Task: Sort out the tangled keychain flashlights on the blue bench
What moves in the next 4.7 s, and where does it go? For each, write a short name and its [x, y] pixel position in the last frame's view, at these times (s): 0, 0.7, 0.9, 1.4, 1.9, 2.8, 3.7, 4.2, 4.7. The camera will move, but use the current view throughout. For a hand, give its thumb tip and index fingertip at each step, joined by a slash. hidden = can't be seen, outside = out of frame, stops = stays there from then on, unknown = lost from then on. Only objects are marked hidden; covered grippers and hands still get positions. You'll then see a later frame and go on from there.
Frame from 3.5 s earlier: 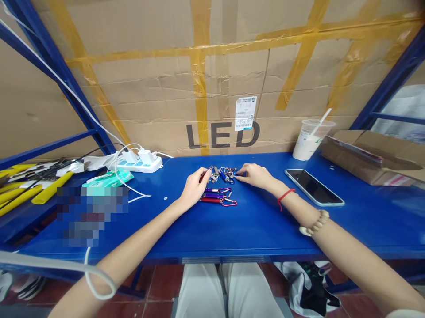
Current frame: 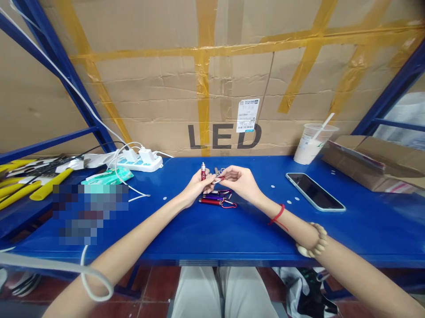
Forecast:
red keychain flashlight: [203, 172] [204, 174] [208, 174] [213, 174] [216, 192] [212, 191] stops
left hand: [219, 173]/[208, 175] [215, 175]/[205, 179] [212, 171]/[208, 181] [214, 173]/[215, 184] [215, 186]/[217, 185] [214, 184]/[215, 181] [205, 175]/[205, 175] [212, 176]/[212, 174] [213, 175]/[212, 172]
right hand: [216, 181]/[220, 177] [216, 185]/[214, 187] [223, 174]/[218, 173] [223, 173]/[216, 169] [233, 176]/[234, 181] [220, 177]/[216, 176] [219, 182]/[219, 185] [219, 187]/[220, 186] [220, 180]/[221, 180]

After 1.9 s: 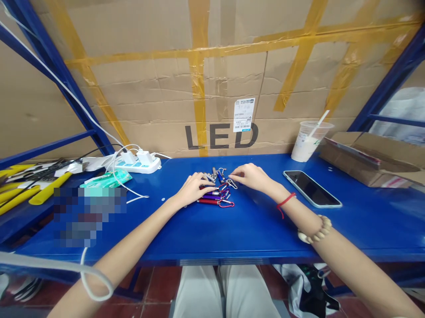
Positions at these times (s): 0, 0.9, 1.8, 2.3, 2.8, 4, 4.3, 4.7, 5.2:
left hand: [213, 186]/[215, 185] [211, 183]/[213, 180] [203, 176]/[203, 175] [210, 176]/[210, 174] [210, 175]/[209, 172] [213, 180]/[215, 178] [207, 173]/[208, 171] [204, 171]/[202, 168] [205, 174]/[203, 170]
right hand: [230, 176]/[232, 180] [218, 177]/[213, 176] [216, 182]/[217, 185] [217, 187]/[218, 186] [217, 180]/[218, 180] [215, 178]/[216, 175] [221, 169]/[220, 168] [218, 177]/[212, 173] [215, 176]/[213, 176]

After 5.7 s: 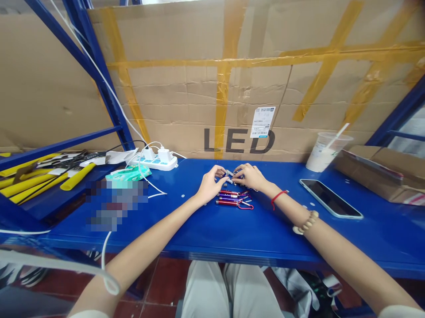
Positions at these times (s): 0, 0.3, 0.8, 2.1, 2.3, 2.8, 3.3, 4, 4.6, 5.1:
right hand: [232, 180]/[233, 180] [233, 184]/[234, 182] [233, 174]/[231, 175] [237, 183]/[238, 184] [235, 170]/[234, 171] [233, 176]/[229, 176] [233, 176]/[230, 177] [233, 178]/[226, 171] [253, 176]/[251, 174] [246, 171]/[246, 171]

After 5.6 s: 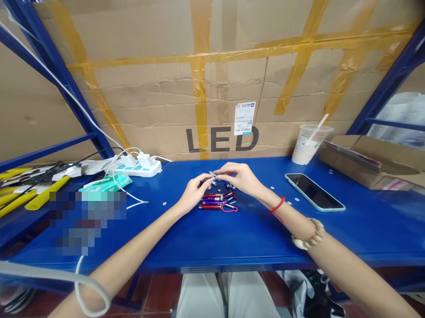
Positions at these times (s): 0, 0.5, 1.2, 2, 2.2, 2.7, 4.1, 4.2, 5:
blue keychain flashlight: [209, 178] [198, 175] [188, 176] [199, 176] [205, 178] [210, 186] [210, 187] [210, 187] [209, 191]
left hand: [213, 178]/[217, 179] [203, 172]/[205, 173] [191, 169]/[193, 172] [205, 171]/[206, 173] [212, 176]/[214, 176] [218, 182]/[217, 185] [216, 188]/[219, 185] [216, 188]/[220, 182] [217, 189]/[213, 192]
right hand: [217, 175]/[213, 173] [223, 244]/[209, 217] [195, 207]/[193, 199] [219, 181]/[215, 174] [220, 184]/[218, 180] [219, 180]/[217, 176] [218, 186]/[222, 191] stops

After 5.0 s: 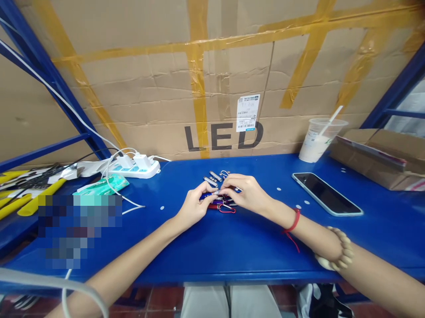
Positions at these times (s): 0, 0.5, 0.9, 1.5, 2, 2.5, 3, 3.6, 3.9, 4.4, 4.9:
left hand: [218, 194]/[213, 196] [217, 190]/[220, 188] [219, 193]/[216, 197] [218, 195]/[217, 196] [207, 175]/[207, 174] [201, 169]/[204, 181] [218, 182]/[213, 188] [219, 186]/[209, 185] [216, 182]/[207, 186] [220, 185]/[202, 186] [219, 185]/[206, 186]
right hand: [221, 188]/[222, 194] [219, 187]/[222, 191] [224, 188]/[221, 194] [220, 192]/[222, 196] [237, 180]/[239, 176] [237, 184]/[234, 182] [217, 188]/[211, 175] [216, 190]/[211, 181] [217, 185]/[216, 186] [214, 198]/[213, 195] [215, 191]/[219, 190]

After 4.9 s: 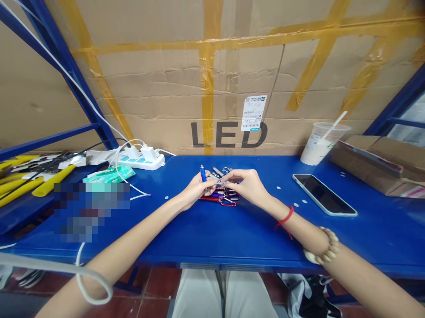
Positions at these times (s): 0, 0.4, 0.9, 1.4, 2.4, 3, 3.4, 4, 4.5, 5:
blue keychain flashlight: [203, 174] [202, 174] [204, 177] [210, 181] [205, 173] [204, 173] [208, 178] [211, 182] stops
left hand: [222, 178]/[210, 179] [217, 175]/[204, 177] [216, 177]/[208, 182] [216, 178]/[215, 186] [216, 169]/[211, 175] [212, 167]/[211, 173] [219, 176]/[220, 178] [220, 181]/[224, 180] [219, 188]/[224, 185] [222, 184]/[224, 184]
right hand: [219, 183]/[222, 183] [218, 186]/[213, 180] [218, 187]/[220, 195] [227, 173]/[223, 173] [228, 176]/[229, 181] [213, 190]/[210, 188] [224, 169]/[220, 171] [222, 176]/[221, 177] [219, 186]/[223, 191] [227, 181]/[224, 184]

